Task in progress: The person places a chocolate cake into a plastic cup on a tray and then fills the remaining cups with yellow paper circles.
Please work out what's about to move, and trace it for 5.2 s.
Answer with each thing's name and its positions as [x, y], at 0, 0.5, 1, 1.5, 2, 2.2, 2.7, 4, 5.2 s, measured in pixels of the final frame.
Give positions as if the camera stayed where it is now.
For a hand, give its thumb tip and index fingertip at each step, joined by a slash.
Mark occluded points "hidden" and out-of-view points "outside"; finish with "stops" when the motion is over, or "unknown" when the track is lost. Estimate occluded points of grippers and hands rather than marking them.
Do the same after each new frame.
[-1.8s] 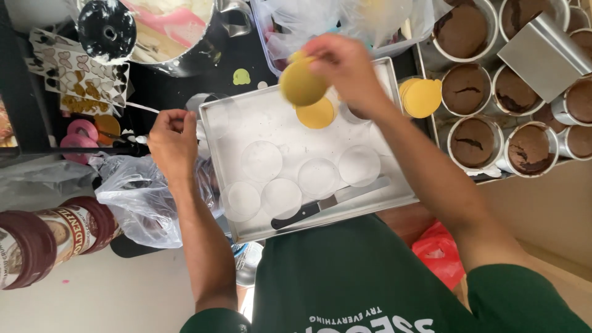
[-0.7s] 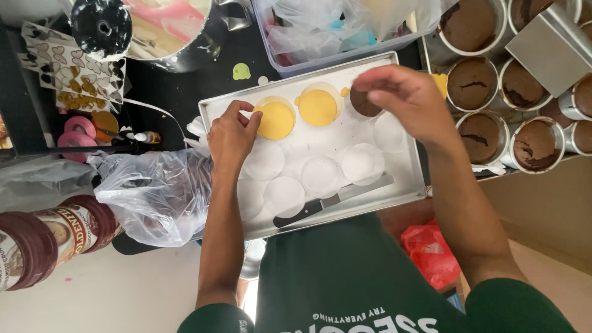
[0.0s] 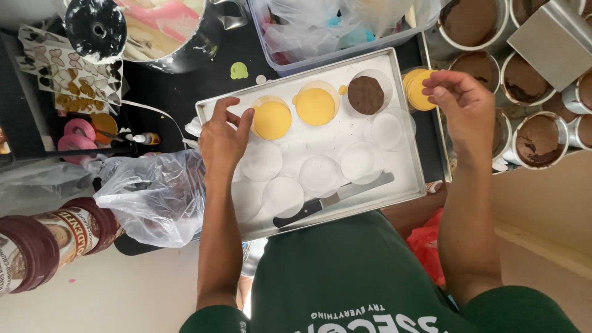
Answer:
left hand: [252, 113]/[236, 103] [304, 150]/[307, 142] [303, 159]/[300, 157] [296, 150]/[293, 145] [303, 152]/[298, 149] [300, 147]/[298, 134] [316, 152]/[320, 135] [314, 221]/[319, 217] [371, 190]/[363, 176]
right hand: [437, 89]/[435, 76] [348, 147]/[340, 133] [329, 152]/[325, 137] [328, 148]/[323, 129] [337, 151]/[342, 139] [335, 142]/[348, 137] [346, 132]/[346, 120] [440, 159]/[428, 171] [419, 154]/[425, 140]

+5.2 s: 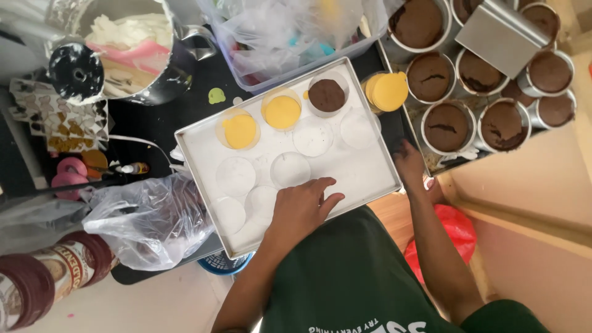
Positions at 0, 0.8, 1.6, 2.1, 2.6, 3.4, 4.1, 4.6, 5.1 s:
yellow paper circle: [389, 92] [386, 91] [404, 92] [349, 140] [350, 137] [347, 134] stops
clear plastic cup: [360, 129] [360, 129] [356, 136] [327, 139] [354, 139] [350, 136] stops
left hand: [341, 197]/[332, 184] [300, 167]/[303, 159] [347, 162]/[349, 161] [330, 167]/[332, 162] [347, 168]/[353, 159] [344, 165]/[354, 152] [356, 162]/[360, 142] [296, 157]/[291, 136] [225, 158]/[209, 141]
right hand: [398, 153]/[402, 138] [377, 105]/[397, 72] [412, 82]/[421, 72] [351, 127]/[341, 117] [379, 121]/[374, 114] [356, 153]/[371, 100] [367, 149]/[370, 99] [406, 99]/[415, 68] [384, 116]/[397, 71]

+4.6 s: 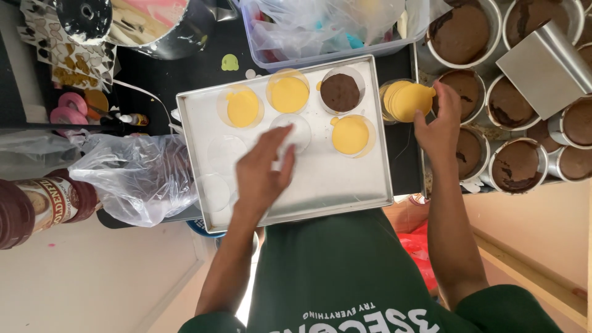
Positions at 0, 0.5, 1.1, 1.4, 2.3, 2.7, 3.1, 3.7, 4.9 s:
clear plastic cup: [290, 134] [290, 134] [290, 134] [290, 134] [290, 134] [290, 136] [289, 134] [288, 126] [357, 181]
yellow paper circle: [413, 102] [407, 102] [412, 102] [415, 104] [420, 98] [434, 84] [444, 107] [444, 120] [352, 180]
left hand: [293, 148]/[291, 126] [220, 133]/[206, 113] [230, 136]/[219, 114] [237, 137]/[227, 115] [283, 154]/[283, 142] [296, 164]/[295, 154] [294, 159]/[293, 155] [297, 153]/[296, 148] [352, 208]/[350, 204]
right hand: [419, 112]/[436, 82] [393, 123]/[417, 81] [401, 115]/[431, 74] [414, 105]/[430, 88] [439, 87]/[442, 84] [457, 79]/[459, 78] [461, 94]/[457, 87] [460, 115]/[450, 108] [396, 153]/[394, 142]

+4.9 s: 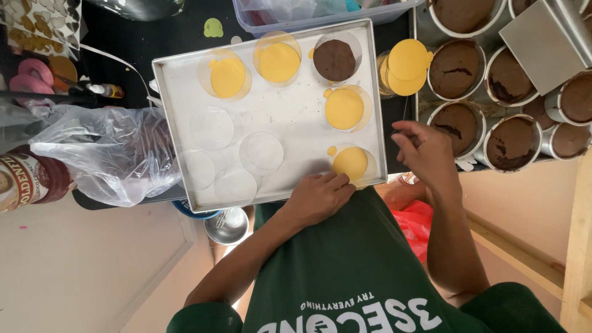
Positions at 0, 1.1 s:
clear plastic cup: [261, 153] [278, 116]
left hand: [349, 194]/[347, 191] [289, 142]/[288, 138]
right hand: [395, 138]/[393, 126] [397, 78]/[410, 60]

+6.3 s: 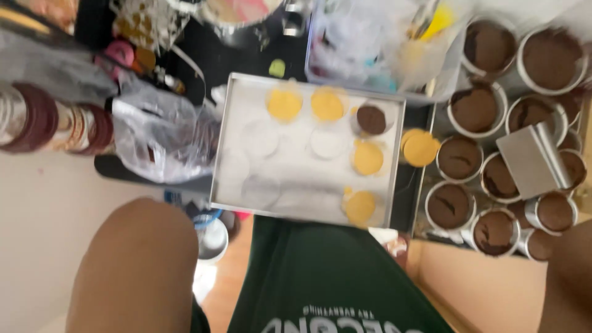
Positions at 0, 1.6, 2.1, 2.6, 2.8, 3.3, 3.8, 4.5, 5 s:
clear plastic cup: [327, 142] [327, 142] [327, 142] [327, 142] [327, 142] [327, 142] [336, 148] [277, 150] [303, 169]
yellow paper circle: [422, 149] [422, 149] [422, 149] [422, 149] [422, 149] [425, 141] [427, 146] [317, 172] [318, 168]

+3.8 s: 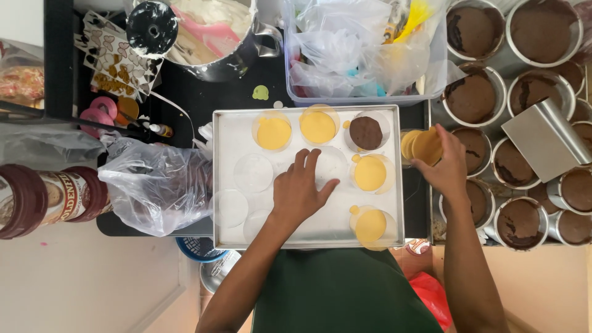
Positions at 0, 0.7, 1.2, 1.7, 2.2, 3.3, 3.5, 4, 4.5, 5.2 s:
clear plastic cup: [327, 165] [262, 175] [295, 187] [316, 181] [312, 175] stops
yellow paper circle: [426, 147] [312, 188] [312, 177] stops
left hand: [334, 183]/[316, 153] [242, 170]/[237, 152] [277, 182]/[276, 161] [298, 180]/[296, 161] [326, 229]/[321, 226] [315, 230]/[323, 207] [308, 228]/[315, 205] [262, 209]/[265, 192] [241, 223]/[236, 213] [250, 217]/[245, 215]
right hand: [414, 162]/[437, 125] [319, 210]/[306, 177] [337, 211]/[335, 188] [402, 187]/[410, 168] [416, 175]/[430, 150] [404, 174]/[429, 136] [403, 174]/[422, 136] [406, 173]/[426, 135] [401, 171]/[420, 137] [400, 166]/[429, 140]

